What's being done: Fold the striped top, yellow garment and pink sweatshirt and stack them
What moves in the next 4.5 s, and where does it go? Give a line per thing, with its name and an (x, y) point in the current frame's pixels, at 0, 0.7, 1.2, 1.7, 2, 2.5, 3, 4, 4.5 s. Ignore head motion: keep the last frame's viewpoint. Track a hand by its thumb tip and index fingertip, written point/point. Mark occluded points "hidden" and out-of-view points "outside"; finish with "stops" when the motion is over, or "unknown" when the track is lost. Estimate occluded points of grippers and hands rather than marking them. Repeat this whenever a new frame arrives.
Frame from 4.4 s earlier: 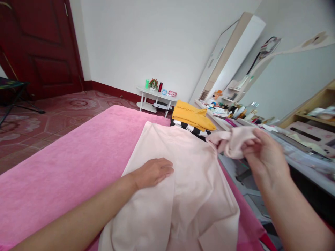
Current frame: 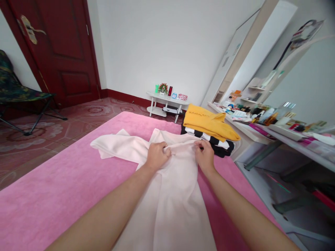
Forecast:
pale pink sweatshirt: (167, 185) (167, 188) (167, 190) (173, 191) (175, 193) (175, 195) (178, 195) (164, 194) (161, 195)
left hand: (168, 149)/(167, 152) (168, 149)/(171, 145) (174, 155)/(175, 154) (188, 159)/(195, 152) (186, 156)/(188, 156) (196, 158)/(187, 154) (187, 146)/(186, 150) (179, 193)/(183, 180) (110, 148)/(107, 148)
right hand: (199, 147)/(196, 143) (182, 147)/(181, 145) (198, 188)/(198, 188) (197, 190)/(197, 188) (199, 189)/(198, 189) (201, 190)/(200, 191) (206, 191)/(205, 192) (197, 189)/(197, 193) (195, 189)/(197, 193)

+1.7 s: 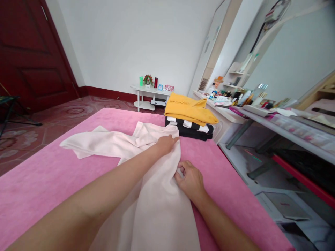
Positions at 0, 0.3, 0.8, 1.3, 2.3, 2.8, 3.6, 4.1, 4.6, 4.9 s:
pale pink sweatshirt: (157, 178) (159, 179) (160, 181) (162, 180) (147, 181) (143, 183) (153, 197) (149, 200) (149, 191) (154, 188)
left hand: (171, 146)/(178, 139) (170, 144)/(172, 144) (179, 144)/(171, 142) (169, 135)/(169, 138) (159, 178)/(164, 165) (84, 146)/(80, 147) (125, 229)/(137, 225) outside (136, 223)/(151, 231) (165, 161)/(166, 150)
right hand: (178, 172)/(179, 170) (181, 171)/(180, 171) (182, 172)/(181, 173) (187, 172)/(186, 173) (177, 172)/(178, 175) (176, 172)/(178, 175) (181, 172)/(177, 176) (178, 179)/(172, 167) (171, 197)/(168, 192) (180, 183)/(174, 178)

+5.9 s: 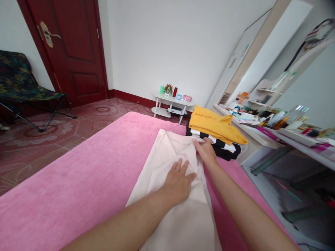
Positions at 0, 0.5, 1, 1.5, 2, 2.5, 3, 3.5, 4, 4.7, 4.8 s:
pale pink sweatshirt: (173, 188) (171, 186) (177, 210) (172, 221) (174, 231) outside (179, 177) (176, 181) (183, 163) (182, 185) (181, 187)
left hand: (191, 182)/(196, 175) (192, 181)/(191, 165) (189, 179)/(185, 161) (158, 224)/(170, 198) outside unknown
right hand: (196, 143)/(201, 139) (194, 145)/(192, 144) (186, 163)/(184, 152) (207, 218)/(198, 196) outside/(215, 250) unknown

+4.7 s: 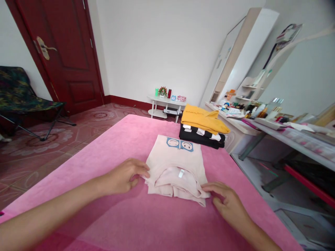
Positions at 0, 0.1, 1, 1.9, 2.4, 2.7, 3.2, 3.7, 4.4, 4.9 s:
pale pink sweatshirt: (177, 167) (176, 168) (176, 168) (176, 168) (176, 168) (176, 168) (176, 168) (176, 168) (181, 169) (184, 162)
left hand: (137, 178)/(151, 179) (149, 165)/(159, 164) (178, 147)/(177, 140) (179, 153)/(173, 143) (177, 161)/(172, 149) (172, 164)/(171, 155) (161, 181)/(164, 166) (147, 156)/(146, 156) (164, 162)/(162, 156) (202, 196)/(205, 175)
right hand: (217, 200)/(203, 191) (213, 177)/(205, 173) (180, 146)/(182, 142) (181, 150)/(186, 145) (183, 158)/(187, 151) (185, 163)/(188, 154) (191, 179)/(192, 167) (207, 165)/(207, 166) (198, 154)/(198, 154) (183, 160)/(185, 156)

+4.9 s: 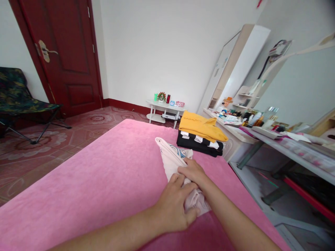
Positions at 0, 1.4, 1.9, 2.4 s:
pale pink sweatshirt: (181, 173) (222, 188) (221, 183) (221, 178)
left hand: (200, 213)/(202, 188) (169, 170)/(170, 166) (170, 173)/(172, 171) (170, 175)/(173, 173)
right hand: (180, 169)/(182, 165) (235, 172)/(236, 179) unknown

